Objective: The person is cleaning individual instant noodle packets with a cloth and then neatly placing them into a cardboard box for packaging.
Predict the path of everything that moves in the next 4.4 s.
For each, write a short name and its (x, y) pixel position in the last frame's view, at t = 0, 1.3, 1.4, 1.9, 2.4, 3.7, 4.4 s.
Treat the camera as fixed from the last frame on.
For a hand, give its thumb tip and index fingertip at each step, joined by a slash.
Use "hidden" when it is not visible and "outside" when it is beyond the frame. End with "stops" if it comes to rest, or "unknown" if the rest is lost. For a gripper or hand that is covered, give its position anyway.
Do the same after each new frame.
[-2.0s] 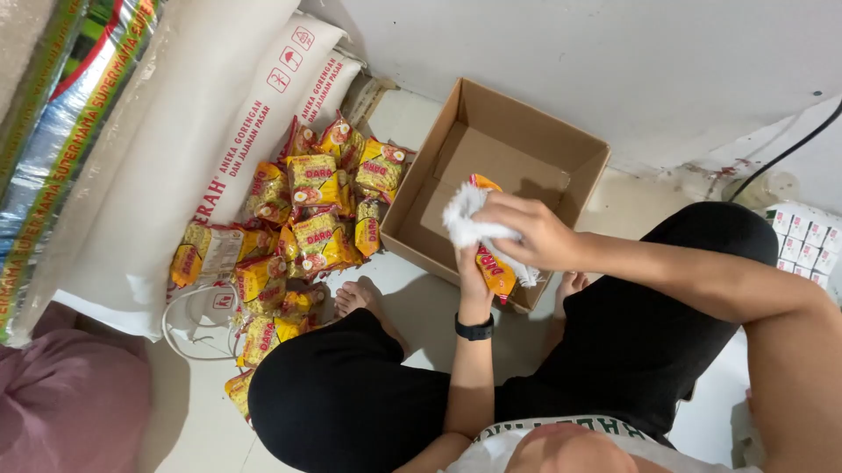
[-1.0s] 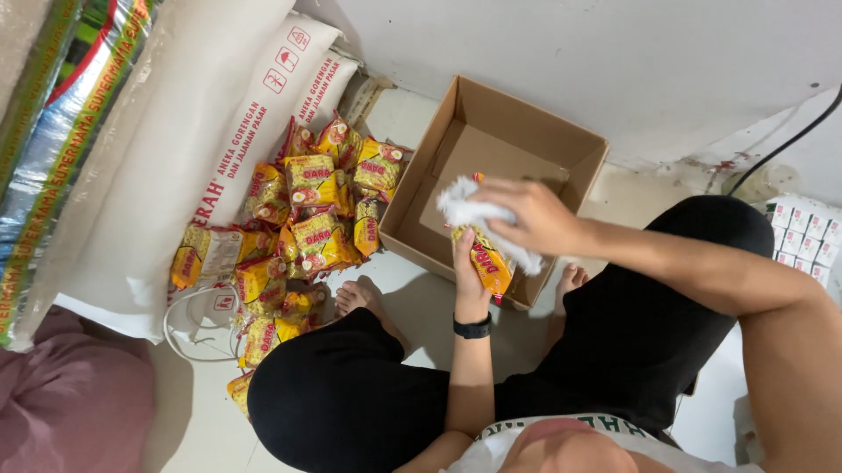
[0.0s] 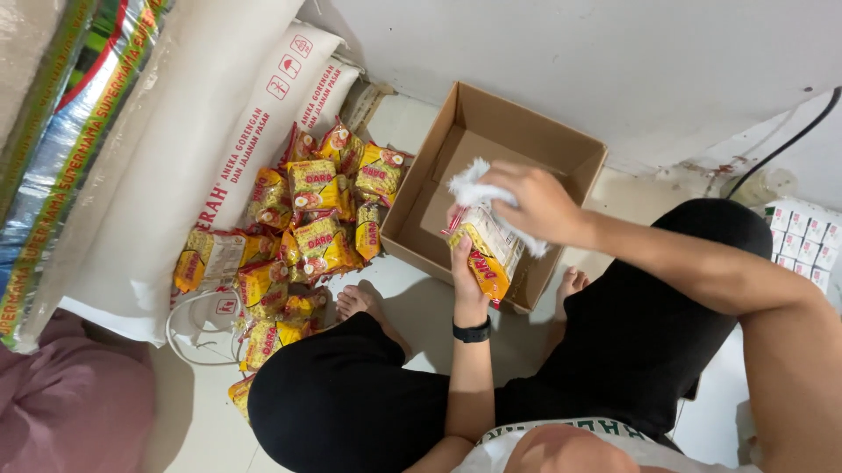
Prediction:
white fluffy cloth: (488, 198) (481, 210) (483, 206) (482, 211) (479, 222) (481, 216) (497, 193)
left hand: (460, 218)/(469, 197) (437, 227)/(456, 198) (454, 222)/(462, 197) (469, 228)/(453, 199) stops
right hand: (494, 204)/(478, 192) (487, 214)/(475, 197) (491, 209)/(478, 189) (489, 213)/(479, 203) (492, 225)/(473, 219) (497, 222)/(481, 210) (504, 196)/(493, 178)

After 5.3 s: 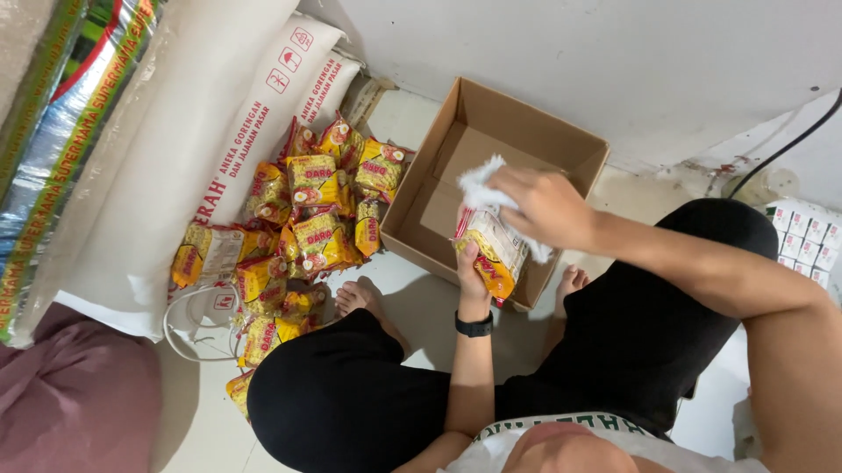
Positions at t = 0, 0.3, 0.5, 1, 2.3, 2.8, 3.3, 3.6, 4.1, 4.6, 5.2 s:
white fluffy cloth: (493, 197) (494, 202) (487, 213) (490, 215) (486, 213) (494, 195) (496, 192) (478, 227) (481, 219) (491, 212) (495, 203)
left hand: (471, 230)/(477, 196) (472, 235)/(480, 205) (474, 237)/(481, 206) (466, 236)/(474, 199) (479, 226)/(464, 195) (473, 224)/(466, 192) (468, 221)/(467, 191) (469, 239)/(467, 212) (476, 234)/(469, 203) (491, 230)/(465, 193) (487, 230)/(468, 193)
right hand: (508, 203)/(491, 195) (504, 207)/(491, 194) (501, 221)/(485, 210) (505, 219)/(485, 210) (498, 219)/(476, 208) (500, 197)/(486, 184) (503, 194)/(487, 178) (494, 229)/(471, 220) (491, 226)/(477, 213) (494, 213)/(478, 203) (502, 203)/(485, 194)

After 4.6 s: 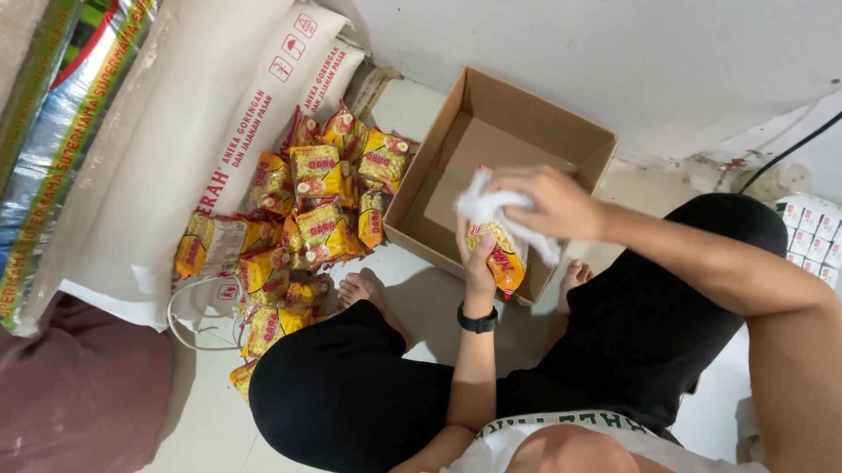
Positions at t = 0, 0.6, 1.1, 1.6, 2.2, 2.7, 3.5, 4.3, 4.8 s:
white fluffy cloth: (497, 210) (501, 201) (499, 211) (496, 222) (502, 214) (502, 208) (477, 232) (513, 205) (509, 210)
left hand: (497, 228)/(472, 191) (493, 228)/(475, 191) (499, 232)/(478, 192) (493, 231)/(474, 203) (496, 229)/(482, 195) (489, 228)/(478, 191) (439, 217)/(465, 196) (474, 212)/(494, 195) (463, 209)/(489, 194)
right hand: (501, 211)/(485, 201) (509, 201)/(492, 192) (505, 215)/(488, 206) (509, 223)/(482, 219) (510, 208)/(486, 206) (512, 205)/(486, 198) (485, 245)/(472, 238) (510, 202)/(498, 179) (510, 212)/(495, 190)

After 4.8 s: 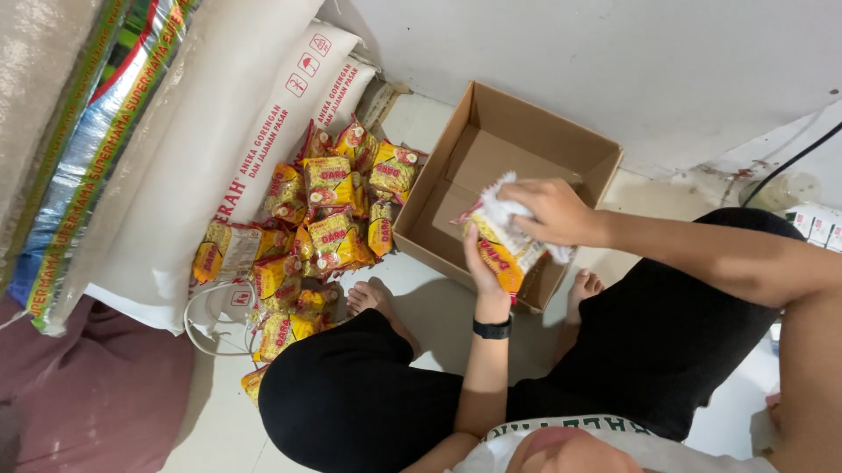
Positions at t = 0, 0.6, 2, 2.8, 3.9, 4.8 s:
yellow instant noodle packet: (503, 242) (517, 247) (511, 258) (492, 246) (491, 235) (493, 253)
white fluffy cloth: (513, 214) (504, 218) (462, 251) (487, 242) (499, 287) (471, 216)
left hand: (467, 213)/(493, 199) (470, 213)/(506, 197) (448, 228)/(488, 207) (440, 221)/(486, 196) (450, 169)/(505, 179) (460, 201)/(505, 214)
right hand: (514, 216)/(499, 194) (512, 226)/(491, 213) (495, 257)/(467, 256) (510, 255)/(489, 245) (510, 304)/(498, 300) (484, 231)/(474, 213)

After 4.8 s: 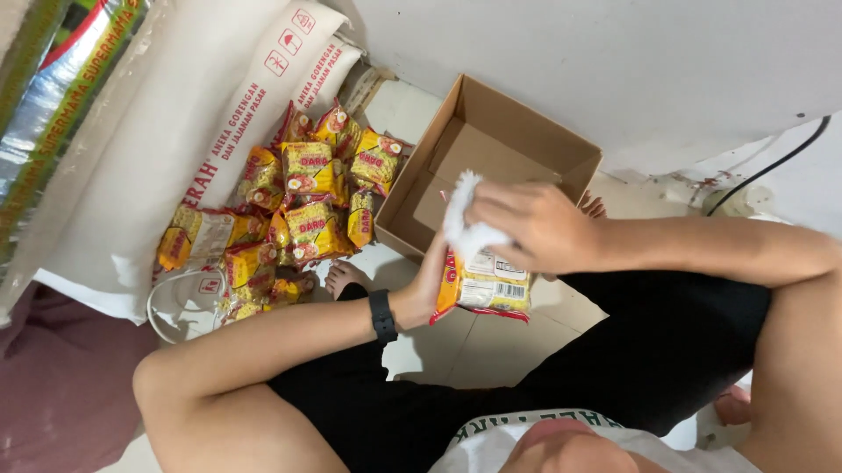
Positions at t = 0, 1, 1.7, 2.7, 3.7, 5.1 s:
yellow instant noodle packet: (485, 260) (483, 252) (482, 229) (480, 232) (481, 235) (487, 234)
white fluffy cloth: (470, 223) (490, 231) (480, 263) (490, 265) (493, 257) (495, 255)
left hand: (458, 207)/(499, 221) (467, 184)/(517, 205) (443, 164)/(493, 180) (450, 157)/(504, 172) (448, 165)/(498, 179) (455, 184)/(504, 206)
right hand: (481, 240)/(472, 220) (509, 246)/(493, 234) (484, 289)/(465, 281) (497, 286)/(478, 285) (492, 282)/(489, 278) (502, 283)/(490, 279)

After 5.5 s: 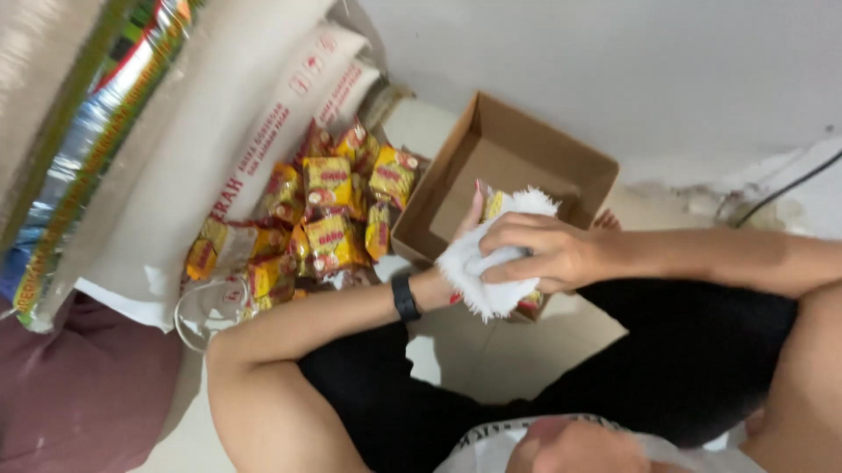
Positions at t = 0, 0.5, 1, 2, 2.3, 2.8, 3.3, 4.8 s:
white fluffy cloth: (493, 259) (499, 251) (501, 248) (495, 248) (498, 257) (497, 263) (501, 255) (493, 227)
left hand: (482, 200)/(530, 221) (470, 189)/(515, 204) (469, 199)/(510, 215) (448, 183)/(502, 196) (455, 196)/(504, 211) (466, 201)/(519, 216) (464, 200)/(519, 212) (483, 214)/(520, 233)
right hand: (505, 286)/(484, 280) (498, 281)/(489, 277) (506, 275)/(488, 264) (506, 245)/(490, 253) (496, 268)/(488, 273) (500, 274)/(486, 280) (503, 270)/(496, 268) (502, 238)/(495, 217)

